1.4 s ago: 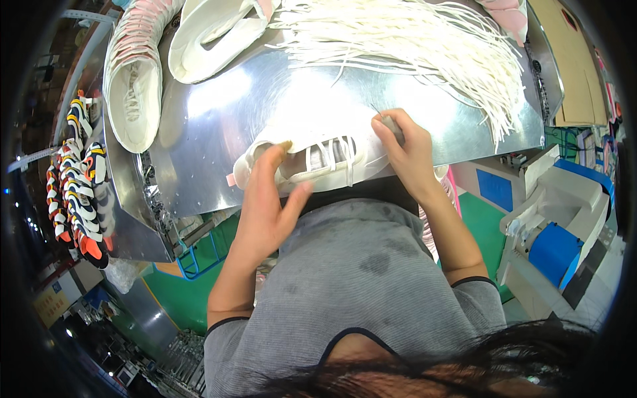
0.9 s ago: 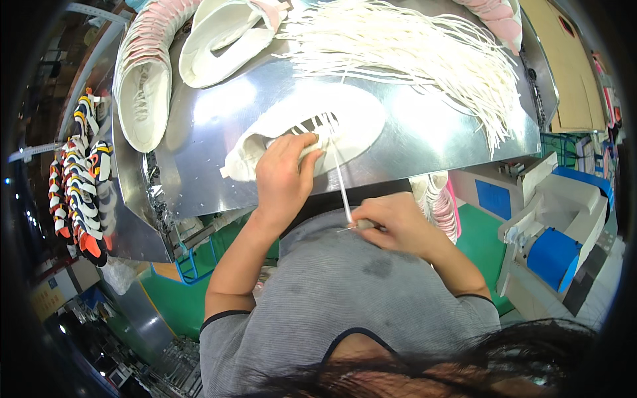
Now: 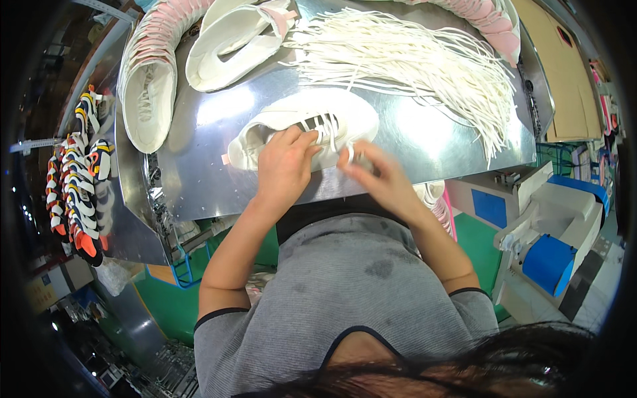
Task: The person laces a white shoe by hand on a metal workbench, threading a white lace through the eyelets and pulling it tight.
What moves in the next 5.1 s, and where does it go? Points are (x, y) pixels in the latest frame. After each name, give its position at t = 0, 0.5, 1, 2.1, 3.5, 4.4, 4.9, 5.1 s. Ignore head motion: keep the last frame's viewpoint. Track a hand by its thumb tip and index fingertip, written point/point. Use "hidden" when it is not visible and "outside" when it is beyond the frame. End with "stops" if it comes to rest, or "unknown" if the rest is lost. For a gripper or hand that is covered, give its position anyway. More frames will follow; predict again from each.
white shoe: (309, 127) (304, 132) (304, 131) (308, 152) (306, 166) stops
white shoelace: (333, 137) (332, 123) (336, 123) (336, 161) (324, 163) stops
small metal lacing awl: (363, 163) (352, 123) (356, 125) (381, 145) (346, 140) (339, 133) hidden hidden
left hand: (317, 148)/(314, 136) (326, 148)/(318, 137) (330, 152)/(320, 138) (321, 173)/(321, 169) (309, 149)/(302, 127) (325, 154)/(306, 130) (322, 159)/(311, 132) (319, 159)/(308, 129)
right hand: (343, 170)/(340, 161) (337, 125)/(340, 118) (341, 130)/(346, 121) (362, 165)/(359, 149) (328, 152)/(331, 151) (325, 142)/(327, 136) (335, 160)/(339, 152) (328, 156)/(332, 149)

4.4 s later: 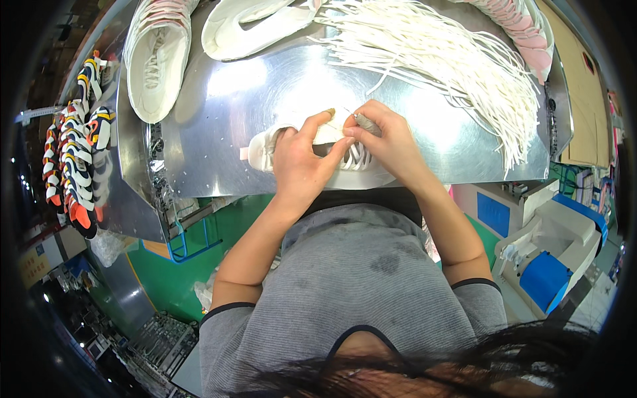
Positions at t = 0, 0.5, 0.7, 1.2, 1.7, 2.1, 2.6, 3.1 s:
white shoe: (324, 152) (327, 152) (324, 151) (329, 147) (334, 148) (335, 139) (339, 150) (344, 129)
white shoelace: (350, 147) (351, 151) (348, 150) (360, 148) (346, 143) (359, 136) (355, 152) (359, 142)
small metal lacing awl: (365, 122) hidden hidden hidden hidden (384, 133) (366, 150) (362, 174)
left hand: (347, 143)/(329, 115) (344, 148)/(336, 118) (341, 147)/(333, 114) (349, 145)/(333, 115) (343, 150)/(341, 118) (343, 132)/(330, 102) (349, 142)/(344, 117) (342, 126)/(337, 101)
right hand: (350, 131)/(352, 124) (357, 150)/(363, 142) (351, 146)/(356, 138) (373, 145)/(378, 137) (349, 138)/(356, 130) (369, 135)/(374, 124) (363, 148)/(355, 136) (355, 176)/(349, 166)

